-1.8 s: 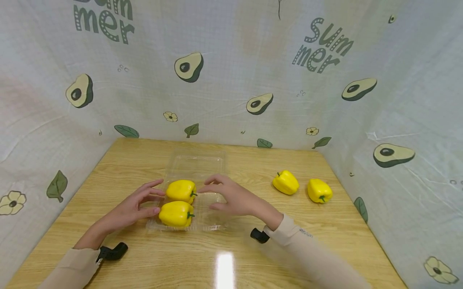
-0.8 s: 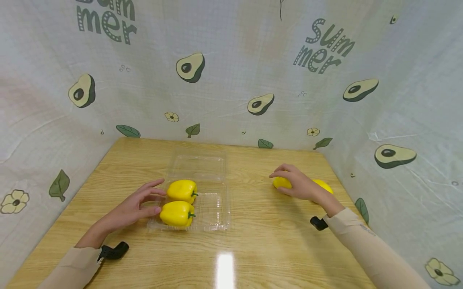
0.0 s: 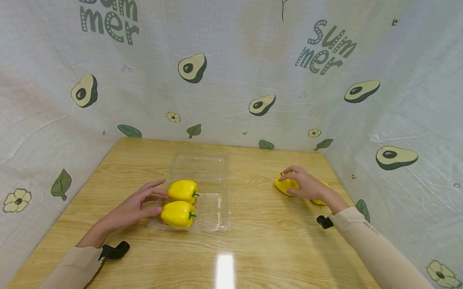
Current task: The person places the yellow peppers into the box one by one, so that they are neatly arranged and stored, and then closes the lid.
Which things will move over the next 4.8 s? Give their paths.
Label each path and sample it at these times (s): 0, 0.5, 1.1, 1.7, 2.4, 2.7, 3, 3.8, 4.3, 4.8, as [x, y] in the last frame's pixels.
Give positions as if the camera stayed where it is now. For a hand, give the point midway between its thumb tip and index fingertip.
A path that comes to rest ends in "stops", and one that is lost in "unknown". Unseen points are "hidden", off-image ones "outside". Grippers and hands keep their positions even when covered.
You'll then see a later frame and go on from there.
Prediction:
yellow bell pepper: [287, 185] [288, 184] [289, 185] [288, 184] [288, 184] [288, 185] [288, 185] [288, 187] [284, 185] [271, 183]
right hand: [286, 188] [292, 187] [294, 185] [290, 184] [289, 182] [289, 183] [289, 185] [291, 187] [286, 186] [274, 184]

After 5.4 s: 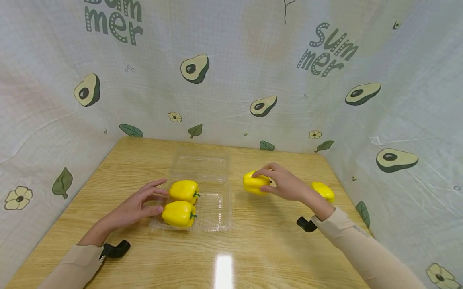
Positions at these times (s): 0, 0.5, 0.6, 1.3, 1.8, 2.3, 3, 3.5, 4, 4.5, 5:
yellow bell pepper: [257, 183] [236, 187] [232, 188] [215, 192] [213, 193] stops
right hand: [259, 186] [238, 191] [234, 192] [216, 195] [212, 196] stops

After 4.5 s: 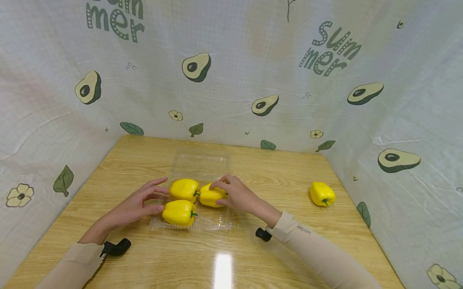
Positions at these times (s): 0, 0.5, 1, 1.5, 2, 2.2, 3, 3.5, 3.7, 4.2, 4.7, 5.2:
right hand: [213, 199] [213, 198] [214, 198] [215, 199] [217, 198] [222, 196] [278, 187] [305, 183] [312, 183] [320, 186] [323, 192] [322, 193]

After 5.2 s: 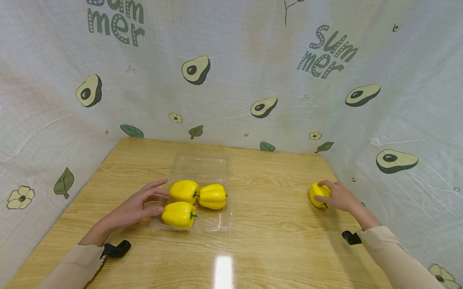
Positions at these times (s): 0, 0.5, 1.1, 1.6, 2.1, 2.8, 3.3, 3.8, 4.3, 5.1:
yellow bell pepper: [320, 195] [314, 192] [293, 188] [276, 188] [260, 188] [237, 190] [227, 198] [217, 205] [213, 210] [212, 212]
right hand: [321, 194] [315, 192] [294, 190] [275, 190] [259, 190] [236, 195] [225, 203] [216, 211] [212, 216] [211, 220]

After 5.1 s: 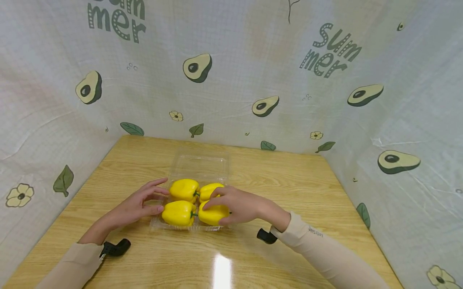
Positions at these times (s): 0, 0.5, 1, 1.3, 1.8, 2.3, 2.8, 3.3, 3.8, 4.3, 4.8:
right hand: [212, 220] [209, 222] [209, 223] [209, 223] [208, 224] [208, 224] [210, 224] [211, 222] [210, 221] [212, 217] [215, 206]

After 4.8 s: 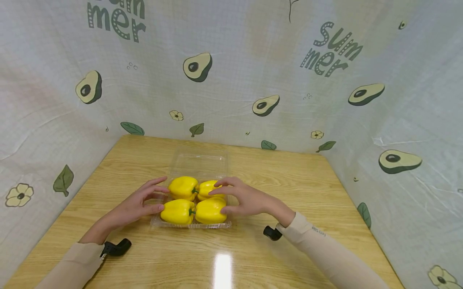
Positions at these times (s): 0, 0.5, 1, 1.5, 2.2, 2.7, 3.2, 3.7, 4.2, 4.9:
right hand: [216, 206] [221, 186] [225, 169] [227, 162] [228, 160] [227, 162] [227, 161] [228, 157] [230, 154] [232, 155]

